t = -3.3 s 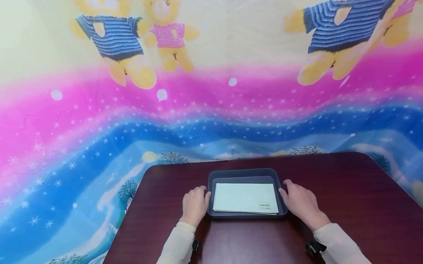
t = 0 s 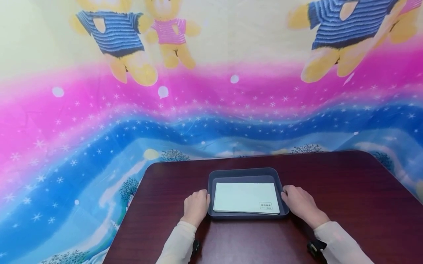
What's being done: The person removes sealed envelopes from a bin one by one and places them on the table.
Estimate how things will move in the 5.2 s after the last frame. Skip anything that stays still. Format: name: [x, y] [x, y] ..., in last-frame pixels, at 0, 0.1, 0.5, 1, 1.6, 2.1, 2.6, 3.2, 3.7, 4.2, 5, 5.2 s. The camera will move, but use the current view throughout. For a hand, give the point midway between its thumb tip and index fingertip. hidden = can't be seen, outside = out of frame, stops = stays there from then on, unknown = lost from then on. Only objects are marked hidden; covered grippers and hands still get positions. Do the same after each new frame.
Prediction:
left hand: [209, 199] [210, 199] [210, 195] [209, 186] [212, 184] [216, 185] [220, 186] [222, 186] [224, 187] [225, 189] stops
right hand: [287, 199] [287, 199] [284, 198] [285, 190] [281, 188] [276, 188] [271, 188] [263, 188] [258, 187] [256, 187] [254, 194] [255, 195]

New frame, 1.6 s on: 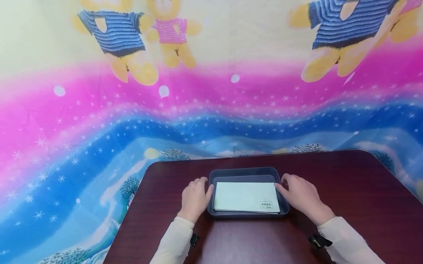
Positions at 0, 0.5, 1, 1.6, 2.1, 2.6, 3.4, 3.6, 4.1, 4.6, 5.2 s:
left hand: [212, 183] [217, 184] [220, 185] [222, 185] [225, 186] [225, 188] stops
right hand: [282, 187] [276, 187] [271, 187] [263, 187] [258, 186] [256, 186] [254, 194] [255, 194] [255, 194] [254, 189] [254, 184]

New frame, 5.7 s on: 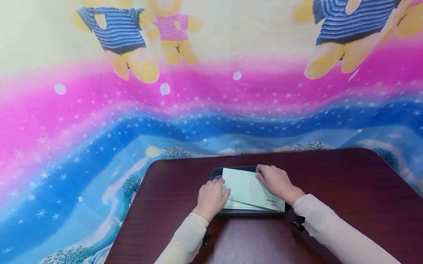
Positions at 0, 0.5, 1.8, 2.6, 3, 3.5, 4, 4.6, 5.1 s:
pale green envelope: [253, 189] [256, 184] [273, 176] [286, 179] [291, 179] [300, 183] [308, 184] [320, 183] [326, 188]
left hand: [229, 186] [230, 185] [238, 184] [241, 186] [244, 186] [248, 188] [257, 190] [261, 191] [267, 195]
right hand: [258, 177] [264, 171] [287, 165] [300, 167] [307, 170] [316, 174] [325, 175] [339, 177] [346, 182]

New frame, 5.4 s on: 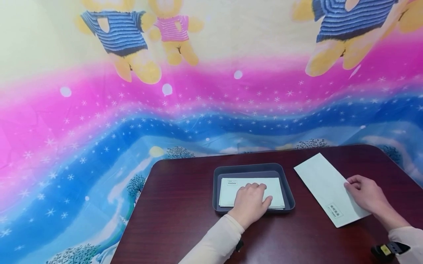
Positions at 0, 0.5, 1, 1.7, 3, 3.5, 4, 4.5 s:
left hand: [271, 194] [275, 197] [276, 198] [279, 201] [295, 211] [300, 209] [296, 205] [290, 200]
right hand: [351, 183] [353, 188] [352, 196] [351, 200] [353, 195] [347, 191] [335, 189] [326, 189]

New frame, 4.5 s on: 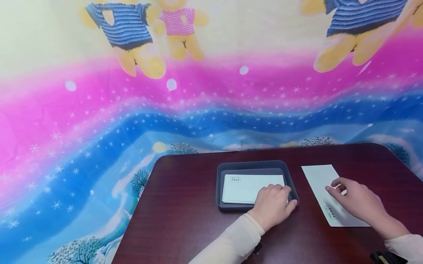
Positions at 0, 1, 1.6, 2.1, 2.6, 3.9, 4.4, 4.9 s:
left hand: [295, 198] [281, 190] [273, 189] [265, 185] [258, 181] [245, 180] stops
right hand: [332, 188] [315, 188] [307, 189] [302, 189] [296, 190] [284, 187] stops

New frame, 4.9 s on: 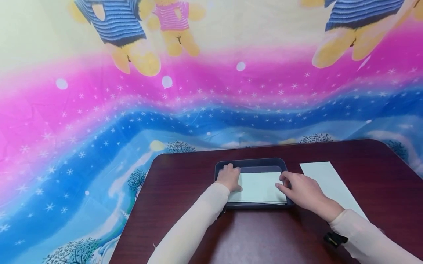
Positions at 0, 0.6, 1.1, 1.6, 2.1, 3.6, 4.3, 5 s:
pale green envelope: [252, 187] [253, 186] [252, 186] [252, 182] [250, 178] [252, 168] [249, 166] [240, 164]
left hand: [243, 181] [243, 176] [242, 172] [242, 168] [241, 166] [238, 160] [233, 161] [223, 161]
right hand: [281, 185] [281, 185] [280, 184] [278, 184] [276, 185] [277, 183] [275, 180] [273, 179]

